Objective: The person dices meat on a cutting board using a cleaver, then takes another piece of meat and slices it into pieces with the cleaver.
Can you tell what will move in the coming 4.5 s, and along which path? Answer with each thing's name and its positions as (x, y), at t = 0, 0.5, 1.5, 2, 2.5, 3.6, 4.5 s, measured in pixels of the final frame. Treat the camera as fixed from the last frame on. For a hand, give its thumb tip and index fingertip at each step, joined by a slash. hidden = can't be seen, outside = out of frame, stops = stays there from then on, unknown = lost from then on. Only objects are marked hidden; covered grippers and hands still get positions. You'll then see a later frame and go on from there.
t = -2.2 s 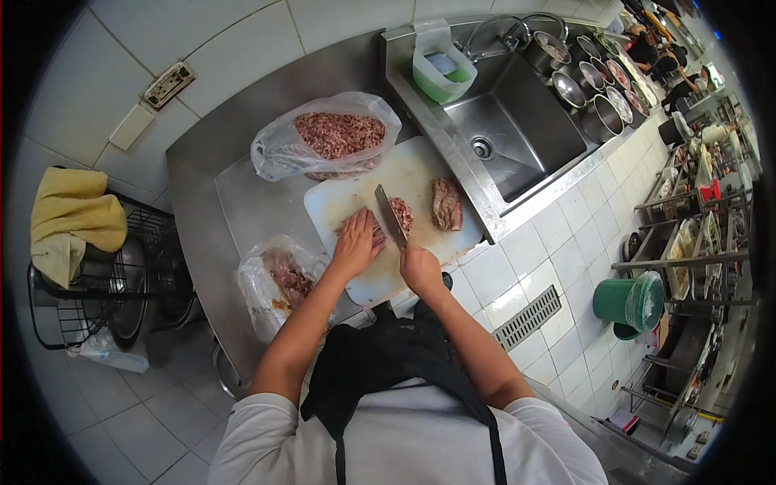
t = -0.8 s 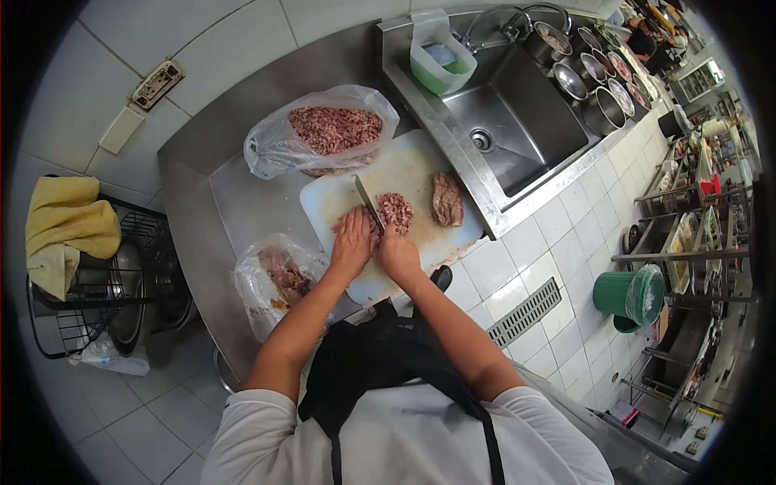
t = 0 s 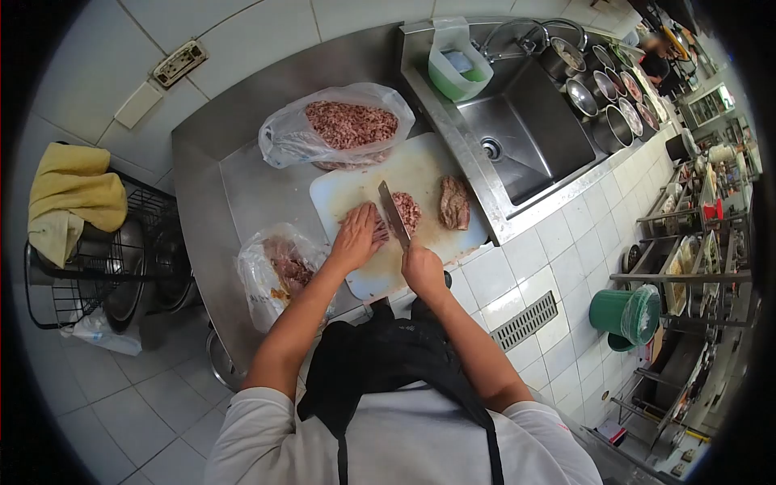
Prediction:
steel cleaver: (394, 215) (385, 222) (378, 202) (386, 216) (382, 220) (388, 211) (379, 221)
right hand: (407, 252)/(414, 248) (405, 262)/(408, 260) (392, 239)/(398, 237) (403, 254)/(408, 253) (398, 258)/(404, 255) (400, 246)/(407, 244) (394, 257)/(401, 255)

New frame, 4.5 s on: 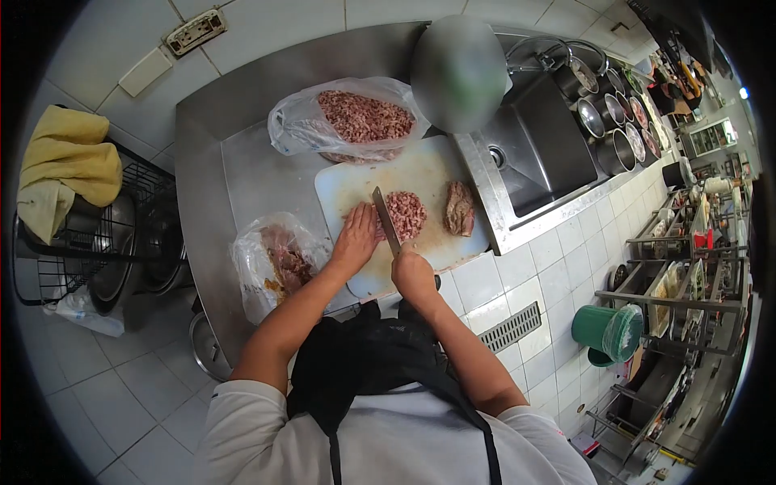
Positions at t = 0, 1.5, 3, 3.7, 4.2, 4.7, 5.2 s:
steel cleaver: (386, 219) (385, 222) (384, 222) (373, 199) (386, 206) (379, 219) (379, 218)
right hand: (397, 258)/(405, 257) (399, 261)/(405, 261) (397, 261)/(404, 263) (382, 239)/(389, 238) (393, 241)/(402, 242) (391, 259)/(397, 259) (390, 259)/(396, 259)

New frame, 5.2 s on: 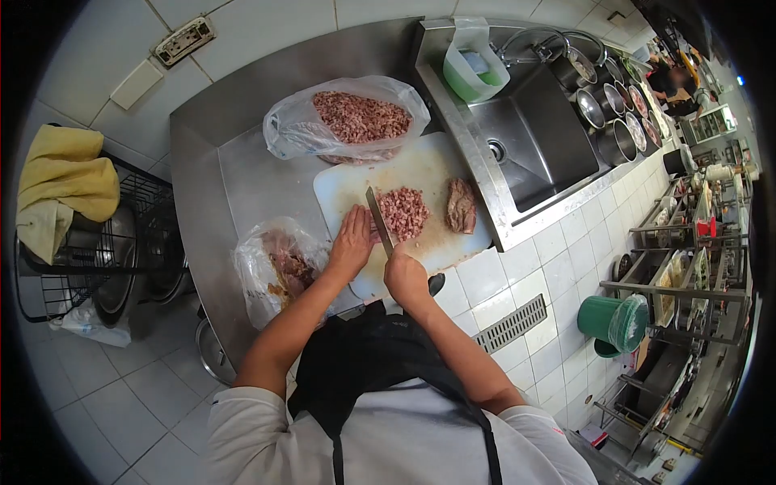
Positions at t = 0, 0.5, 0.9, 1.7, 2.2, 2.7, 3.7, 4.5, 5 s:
steel cleaver: (380, 219) (374, 203) (383, 215) (390, 224) (382, 226) (376, 224) (378, 207) (389, 241) (380, 227)
right hand: (392, 260)/(398, 260) (383, 240)/(391, 238) (394, 250)/(403, 250) (402, 262)/(409, 264) (398, 265)/(404, 267) (391, 262)/(397, 264) (387, 245)/(396, 244) (403, 273)/(410, 273) (395, 267)/(400, 269)

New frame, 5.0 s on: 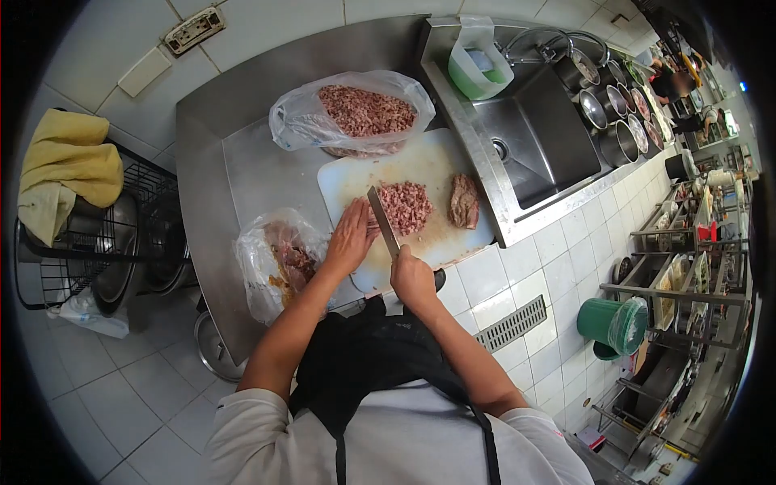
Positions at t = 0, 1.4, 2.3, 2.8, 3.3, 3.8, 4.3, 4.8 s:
steel cleaver: (383, 219) (386, 222) (382, 222) (378, 221) (380, 219) (377, 221) (369, 189) (385, 207)
right hand: (398, 260)/(403, 261) (396, 259)/(405, 258) (395, 260)/(402, 261) (394, 259)/(398, 260) (392, 257)/(399, 259) (390, 262)/(393, 263) (378, 228)/(385, 227) (396, 246)/(403, 247)

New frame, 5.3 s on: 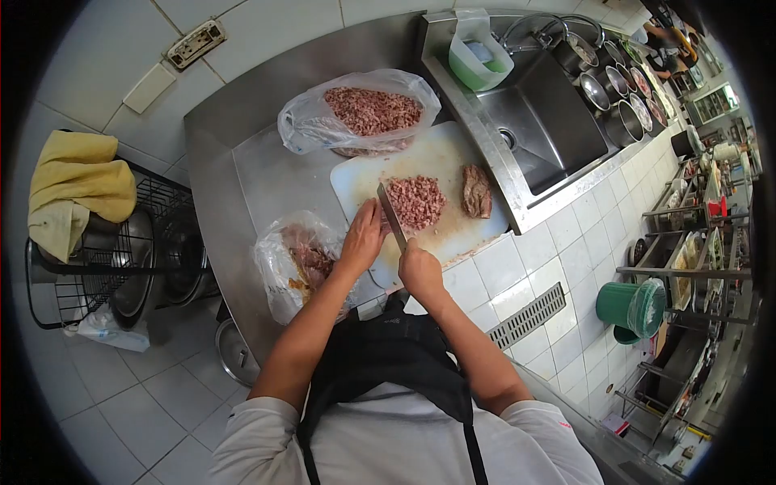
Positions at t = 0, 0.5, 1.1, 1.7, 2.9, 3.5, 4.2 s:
right hand: (407, 254)/(411, 254) (396, 239)/(403, 239) (409, 246)/(417, 246) (403, 253)/(408, 252) (405, 249)/(412, 250) (400, 253)/(406, 254) (400, 243)/(409, 240)

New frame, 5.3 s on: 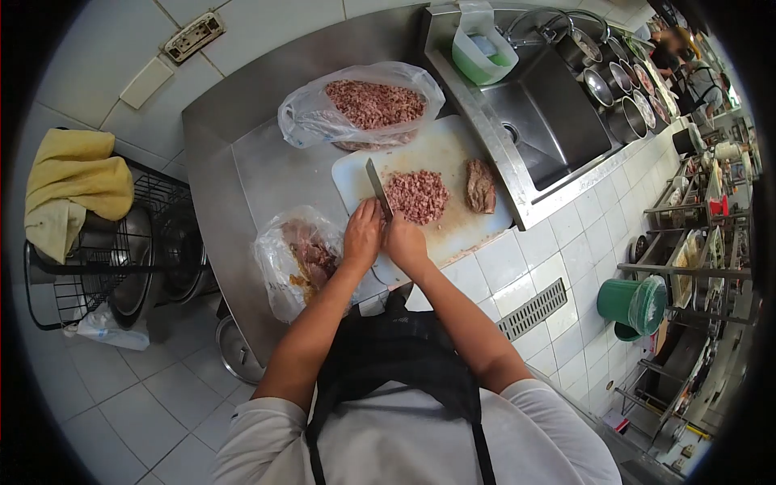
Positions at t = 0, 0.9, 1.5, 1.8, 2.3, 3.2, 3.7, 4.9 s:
steel cleaver: (378, 188) (385, 212) (385, 204) (391, 211) (382, 213) (383, 218) (369, 192) (377, 217)
right hand: (390, 227)/(397, 226) (404, 252)/(408, 252) (399, 235)/(405, 233) (405, 249)/(411, 252) (397, 249)/(404, 249) (403, 254)/(408, 255) (386, 230)/(392, 227) (397, 257)/(400, 253)

